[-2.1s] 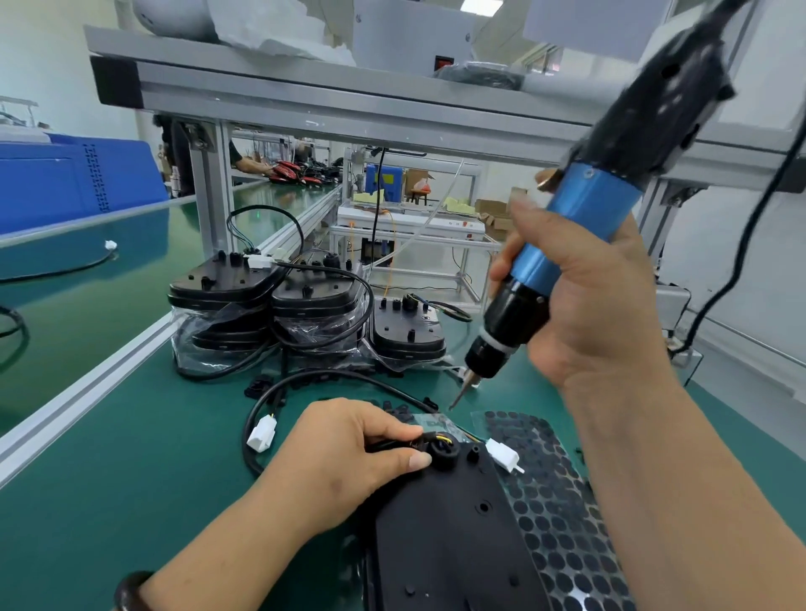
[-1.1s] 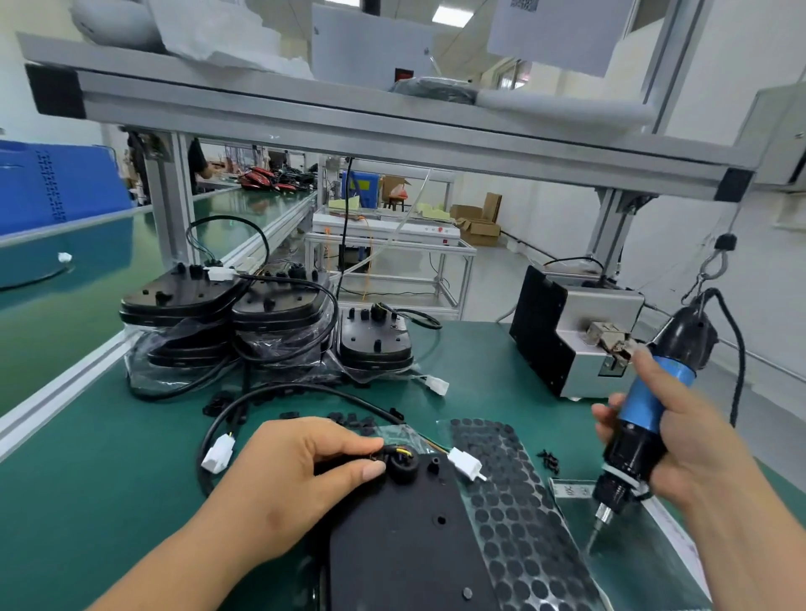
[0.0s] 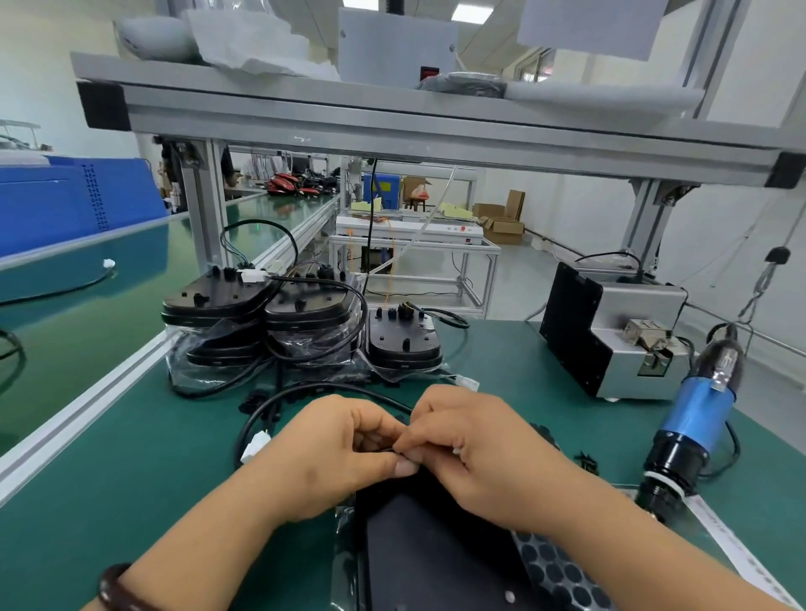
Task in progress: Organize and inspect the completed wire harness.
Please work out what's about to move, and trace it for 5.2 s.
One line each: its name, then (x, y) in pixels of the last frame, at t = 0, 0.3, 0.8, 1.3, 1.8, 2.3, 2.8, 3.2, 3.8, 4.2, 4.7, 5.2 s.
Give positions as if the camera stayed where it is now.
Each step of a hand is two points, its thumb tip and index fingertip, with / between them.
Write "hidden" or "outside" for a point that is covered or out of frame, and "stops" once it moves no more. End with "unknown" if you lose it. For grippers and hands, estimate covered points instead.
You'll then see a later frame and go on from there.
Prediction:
black plastic housing with wire harness: (438, 548) (439, 549) (442, 553) (447, 555) (457, 564) (458, 564) (459, 561) (459, 567) stops
left hand: (416, 471)/(426, 451) (420, 471)/(430, 450) (397, 444)/(423, 439) (402, 444)/(427, 437) (413, 454)/(435, 448) (410, 456)/(432, 457) (407, 456)/(424, 430) (407, 485)/(416, 445) (393, 479)/(416, 445) (392, 477)/(418, 450) (422, 441)/(438, 441) (413, 480)/(430, 457)
right hand: (409, 445)/(388, 452) (416, 450)/(399, 454) (416, 437)/(421, 443) (413, 438)/(415, 446) (422, 445)/(425, 455) (419, 456)/(427, 459) (422, 444)/(422, 451) (404, 455)/(415, 463) (418, 466)/(428, 478) (419, 467)/(429, 479) (417, 473)/(425, 475) (430, 478)/(417, 476)

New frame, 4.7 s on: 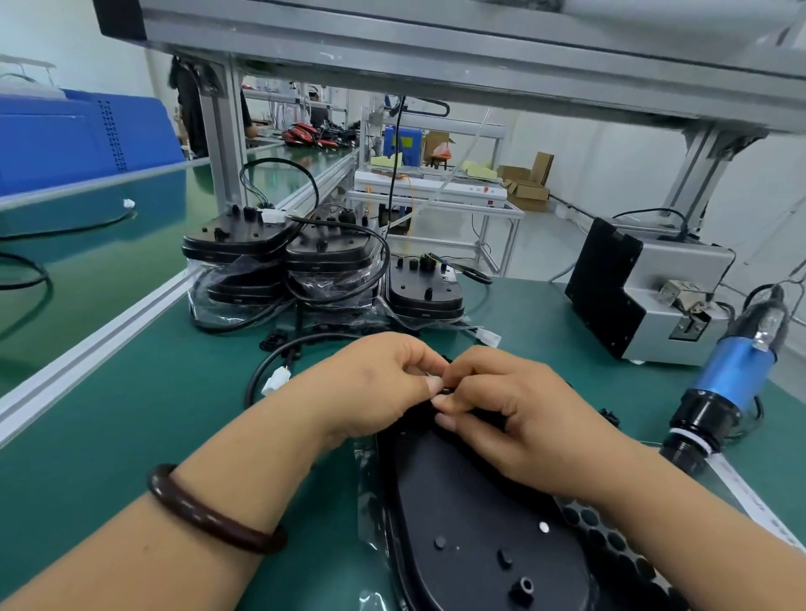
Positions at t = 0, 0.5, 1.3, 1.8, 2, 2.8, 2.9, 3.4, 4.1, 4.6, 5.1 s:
blue and black electric screwdriver: (730, 375) (730, 375) (734, 379) outside (765, 249) (526, 175) (533, 173) (537, 202) (532, 199) (500, 199) (509, 203)
left hand: (444, 382)/(460, 383) (434, 419)/(453, 397) (446, 418)/(446, 398) (447, 416)/(444, 395) (447, 416)/(444, 393) (450, 416)/(449, 397) (453, 413)/(453, 386) (448, 416)/(449, 395) (449, 415)/(450, 391) (450, 416)/(441, 404) (451, 417)/(450, 398)
right hand: (439, 411)/(446, 415) (452, 416)/(438, 414) (745, 374)/(707, 399) outside/(744, 296) outside/(705, 223) (498, 184)/(459, 157) (500, 183)/(463, 155) (462, 214)/(476, 162) (452, 207)/(479, 175) (402, 228)/(434, 179) (423, 222)/(450, 178)

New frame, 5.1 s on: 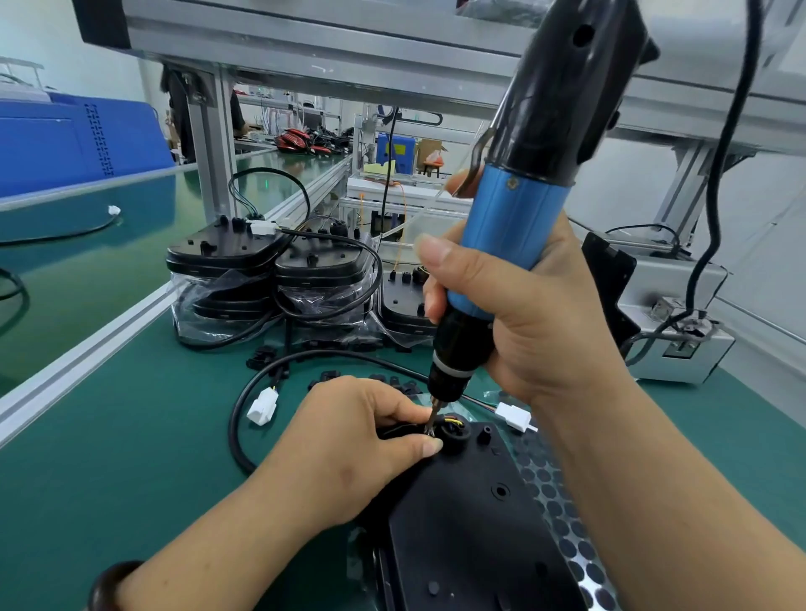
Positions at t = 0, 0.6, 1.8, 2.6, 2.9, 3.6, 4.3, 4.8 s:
blue and black electric screwdriver: (508, 233) (500, 236) (506, 239) (488, 224) (490, 224) (586, 185) (550, 232) (511, 238)
black plastic housing with wire harness: (466, 527) (466, 528) (456, 535) (452, 527) (450, 531) (455, 510) (470, 497) (470, 497)
left hand: (445, 445)/(444, 425) (444, 448)/(437, 432) (444, 453)/(444, 419) (446, 453)/(452, 426) (446, 454)/(446, 419) (450, 457)/(458, 421) (494, 371)/(520, 194) (516, 341)/(474, 152)
right hand: (417, 249)/(446, 201) (402, 265)/(437, 210) (424, 256)/(432, 216) (463, 219)/(430, 211) (467, 200)/(418, 207) (510, 146)/(594, 113) (497, 163)/(499, 193) (504, 155)/(472, 195)

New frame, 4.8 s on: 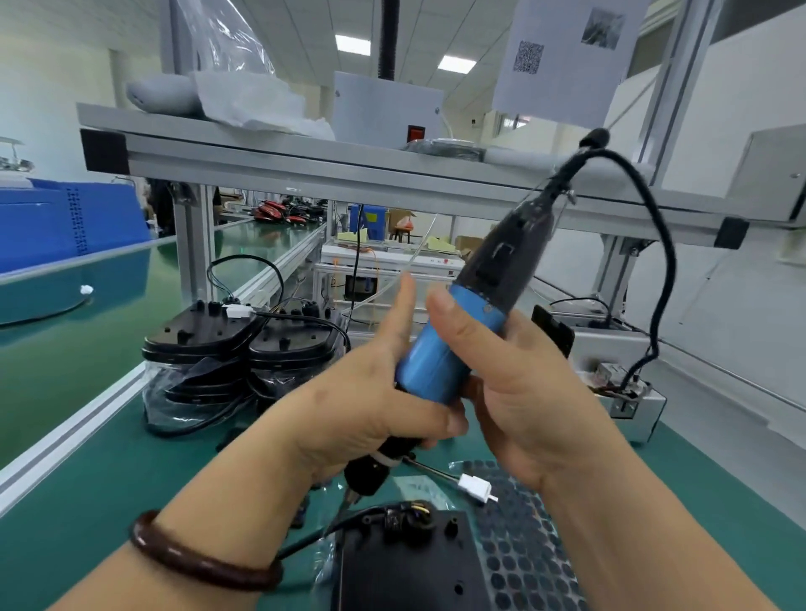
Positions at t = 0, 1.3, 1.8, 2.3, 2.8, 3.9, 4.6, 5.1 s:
blue and black electric screwdriver: (447, 343) (465, 370) (440, 368) (435, 358) (732, 289) (641, 425) (641, 436) (686, 451)
black plastic housing with wire harness: (409, 577) outside outside outside (416, 581) (408, 587) outside (417, 569)
left hand: (458, 428)/(419, 266) (425, 538)/(428, 500) (425, 538)/(425, 497) (424, 542)/(422, 513) (417, 543)/(415, 509) (410, 516)/(396, 508) (410, 524)/(402, 520) (403, 458)/(407, 459)
right hand: (427, 298)/(415, 309) (428, 324)/(451, 320) (405, 325)/(426, 317) (402, 327)/(411, 305) (694, 227)/(694, 249) (615, 372)/(615, 385) (640, 375)/(627, 408) (583, 376)/(600, 355)

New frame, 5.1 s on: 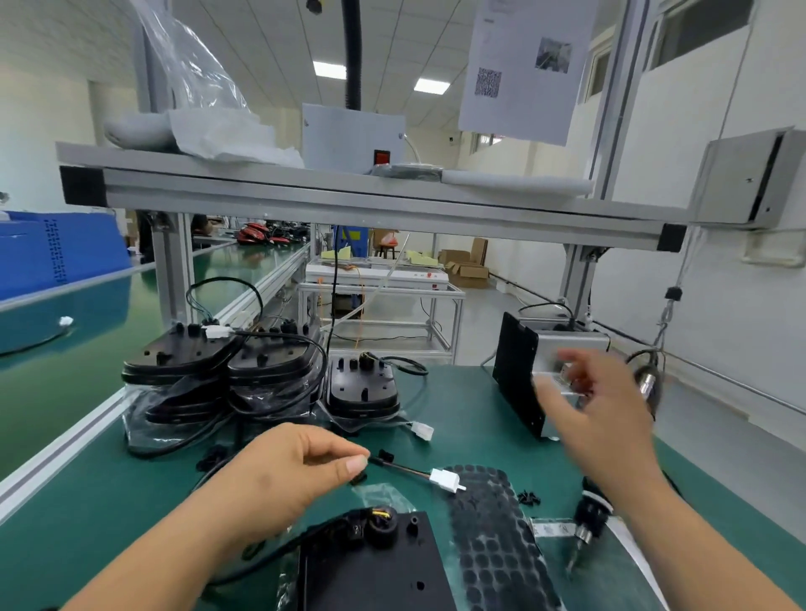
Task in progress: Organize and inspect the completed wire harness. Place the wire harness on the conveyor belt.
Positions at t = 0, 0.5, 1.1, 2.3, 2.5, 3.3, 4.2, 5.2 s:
sheet of black adhesive dots: (497, 542) (497, 542) (475, 513) (489, 527) (484, 528) (492, 529) outside outside
left hand: (370, 459)/(374, 460) (414, 453)/(432, 454) (426, 450)/(435, 449) (443, 419)/(458, 393) (443, 418)/(445, 391) (453, 417)/(442, 392) (409, 411)/(423, 370) (407, 428)/(423, 389)
right hand: (534, 374)/(550, 354) (444, 430)/(452, 405) (445, 432)/(448, 442) (454, 413)/(456, 430) (457, 412)/(456, 431) (460, 408)/(458, 424) (453, 395)/(447, 409) (443, 401)/(442, 410)

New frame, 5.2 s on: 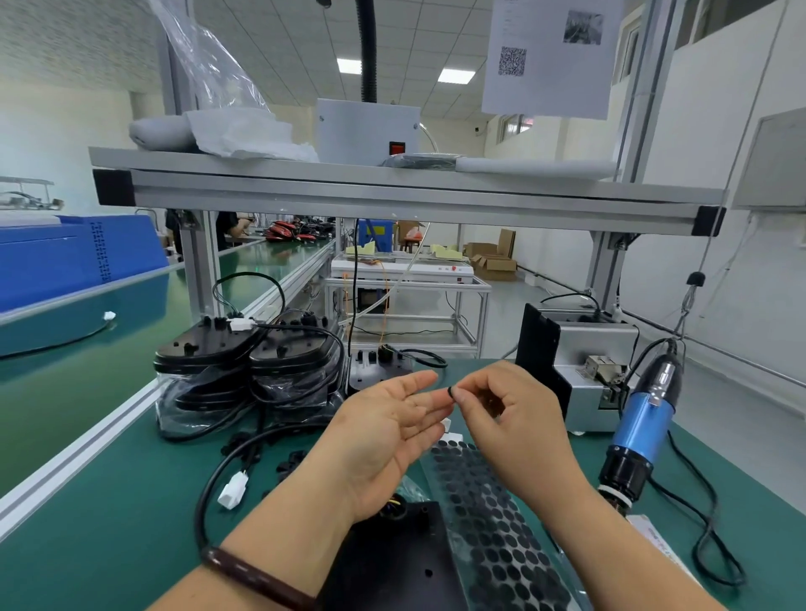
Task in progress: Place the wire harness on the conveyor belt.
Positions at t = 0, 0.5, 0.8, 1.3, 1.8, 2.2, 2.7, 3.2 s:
black plastic housing with wire harness: (393, 567) (393, 567) (393, 567) outside outside outside outside outside
small black adhesive dot: (451, 392) (433, 500) (432, 559) (428, 565) (428, 575) (426, 577) hidden hidden
left hand: (418, 417)/(436, 379) (340, 477)/(371, 450) (356, 562)/(399, 543) (373, 556)/(426, 519) (385, 592)/(455, 536) outside/(444, 512) (365, 590)/(438, 503) (380, 586)/(447, 517)
right hand: (455, 392)/(454, 400) (419, 496)/(440, 514) (424, 553)/(449, 578) (422, 556)/(447, 585) (423, 551)/(439, 583) (423, 550)/(443, 592) (479, 505)/(470, 529) (505, 525)/(484, 533)

